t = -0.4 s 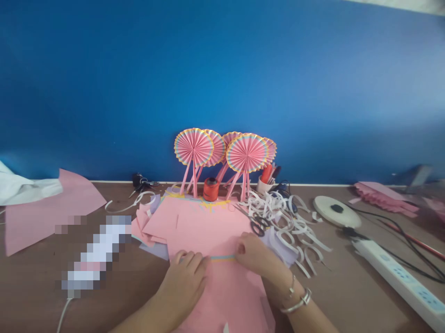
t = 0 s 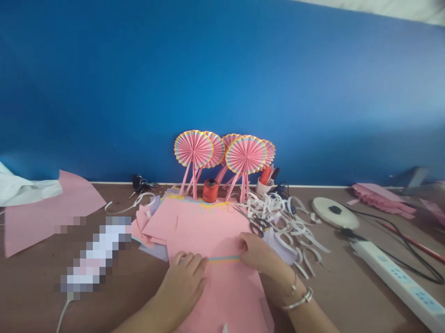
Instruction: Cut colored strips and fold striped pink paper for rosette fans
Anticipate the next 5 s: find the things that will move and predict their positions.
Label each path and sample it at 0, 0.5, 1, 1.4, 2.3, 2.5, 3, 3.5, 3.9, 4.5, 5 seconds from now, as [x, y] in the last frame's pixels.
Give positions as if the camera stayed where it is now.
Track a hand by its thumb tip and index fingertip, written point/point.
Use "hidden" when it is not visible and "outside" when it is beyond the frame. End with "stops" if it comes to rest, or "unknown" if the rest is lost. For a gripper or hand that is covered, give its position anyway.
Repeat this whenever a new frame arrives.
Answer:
pink paper sheet with blue and yellow striped edge: [205, 234] [196, 233] [192, 237] [185, 244] stops
short light blue paper strip: hidden hidden hidden hidden hidden [208, 209] [227, 253] [226, 260] stops
left hand: [203, 275]/[210, 262] [196, 277]/[200, 273] [197, 263]/[204, 257] [223, 278]/[223, 269] [221, 272]/[220, 264] [219, 271]/[220, 265] [215, 274]/[221, 266] [214, 274]/[219, 271] [214, 275]/[218, 271] [216, 273]/[221, 267] [220, 275]/[225, 262]
right hand: [249, 256]/[242, 252] [242, 252]/[233, 252] [237, 250]/[225, 249] [231, 235]/[226, 241] [201, 202]/[199, 201] [216, 213]/[213, 214] [238, 251]/[239, 256] [240, 254]/[238, 259] [239, 253]/[238, 260] stops

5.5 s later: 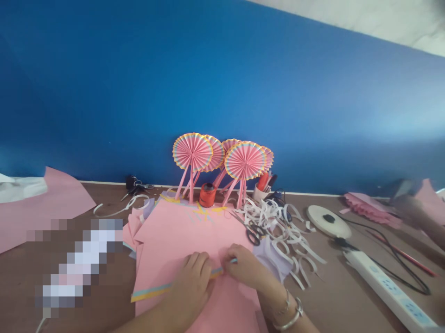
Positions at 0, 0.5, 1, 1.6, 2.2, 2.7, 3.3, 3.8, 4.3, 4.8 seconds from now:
pink paper sheet with blue and yellow striped edge: [178, 250] [177, 247] [177, 247] [187, 239] [199, 242] [201, 249] [194, 271] [200, 272] [197, 273] [203, 268]
left hand: [209, 278]/[213, 270] [212, 271]/[211, 276] [209, 266]/[209, 279] [203, 259]/[209, 268] [185, 230]/[184, 232] [161, 210]/[162, 217] [164, 245]/[180, 232] [174, 254]/[193, 242] [170, 251]/[179, 248] [203, 296]/[213, 272]
right hand: [228, 264]/[224, 271] [225, 268]/[222, 275] [222, 266]/[219, 271] [240, 237]/[232, 222] [222, 257]/[217, 235] [236, 241]/[224, 234] [239, 247]/[227, 248] [218, 257]/[215, 248] [225, 247]/[224, 242] [237, 240]/[233, 240]

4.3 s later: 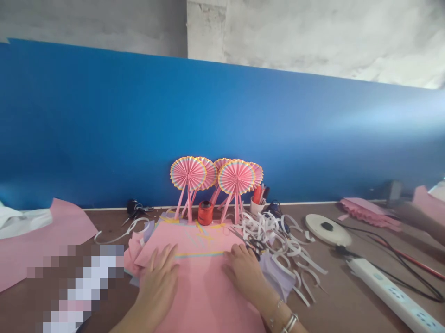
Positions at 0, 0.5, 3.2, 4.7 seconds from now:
pink paper sheet with blue and yellow striped edge: [198, 296] [205, 291] hidden [206, 257]
left hand: [170, 274]/[179, 270] [206, 323]/[215, 294] unknown
right hand: [225, 265]/[224, 260] [237, 257]/[233, 258] [205, 237]/[204, 239] [238, 244]/[232, 235]

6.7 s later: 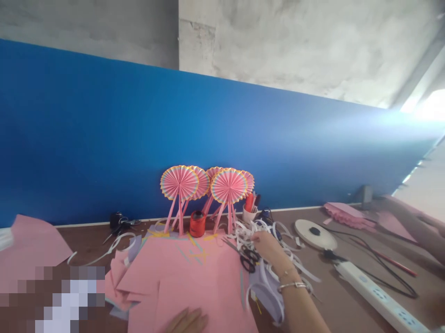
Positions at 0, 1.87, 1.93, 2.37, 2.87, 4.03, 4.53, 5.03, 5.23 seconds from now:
strip of white double-sided tape: hidden [258, 218] [256, 216] [216, 237] [206, 230] [195, 252] [196, 250] [195, 246] [194, 245]
right hand: [258, 241]/[249, 241] [264, 222]/[260, 220] [260, 222]/[256, 219] [221, 245]/[220, 233] [205, 254]/[202, 242] [236, 247]/[240, 262] [237, 241]/[231, 249] [238, 239]/[234, 247] [237, 239]/[232, 245]

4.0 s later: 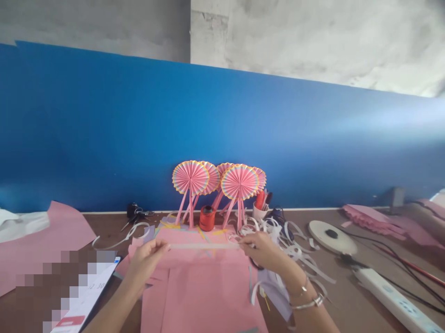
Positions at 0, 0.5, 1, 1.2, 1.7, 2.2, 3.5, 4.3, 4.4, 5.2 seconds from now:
strip of white double-sided tape: [204, 246] [205, 244] [204, 240] [204, 239] [204, 239] [212, 245] [203, 249] [201, 264] [202, 267] [202, 268]
right hand: [246, 244]/[250, 259] [247, 238]/[241, 246] [247, 236]/[243, 244] [247, 237]/[242, 242] [249, 236]/[242, 243] [254, 231]/[252, 239] [234, 266]/[225, 252] [234, 260]/[228, 253] [235, 261]/[229, 254] [235, 262]/[229, 257]

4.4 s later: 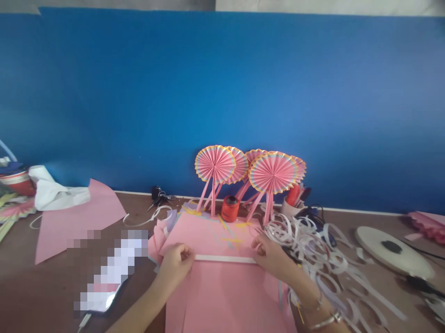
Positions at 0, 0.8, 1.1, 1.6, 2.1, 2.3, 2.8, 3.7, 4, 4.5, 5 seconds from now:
pink paper sheet with blue and yellow striped edge: [227, 298] [227, 298] [227, 298] [227, 298] [227, 298] [227, 298] [227, 298] [226, 298] [231, 293] [231, 284] [228, 283]
strip of white double-sided tape: [225, 259] [224, 260] [223, 259] [223, 259] [223, 259] [223, 259] [223, 260] [223, 258] [223, 256] [227, 249] [224, 240]
left hand: [193, 253]/[192, 259] [190, 257]/[191, 262] [190, 257]/[192, 262] [189, 257]/[192, 261] [189, 258]/[192, 262] [189, 258]/[192, 262] [188, 258]/[191, 263] [185, 260]/[195, 249] [198, 263]/[200, 255] [199, 256]/[190, 261] [217, 244]/[220, 224]
right hand: [261, 259]/[254, 250] [261, 260]/[254, 253] [261, 259]/[253, 252] [262, 259]/[253, 251] [262, 259]/[254, 251] [262, 260]/[254, 252] [261, 259]/[253, 251] [263, 260]/[252, 250] [263, 249]/[252, 242] [270, 246]/[259, 235] [263, 246]/[248, 236]

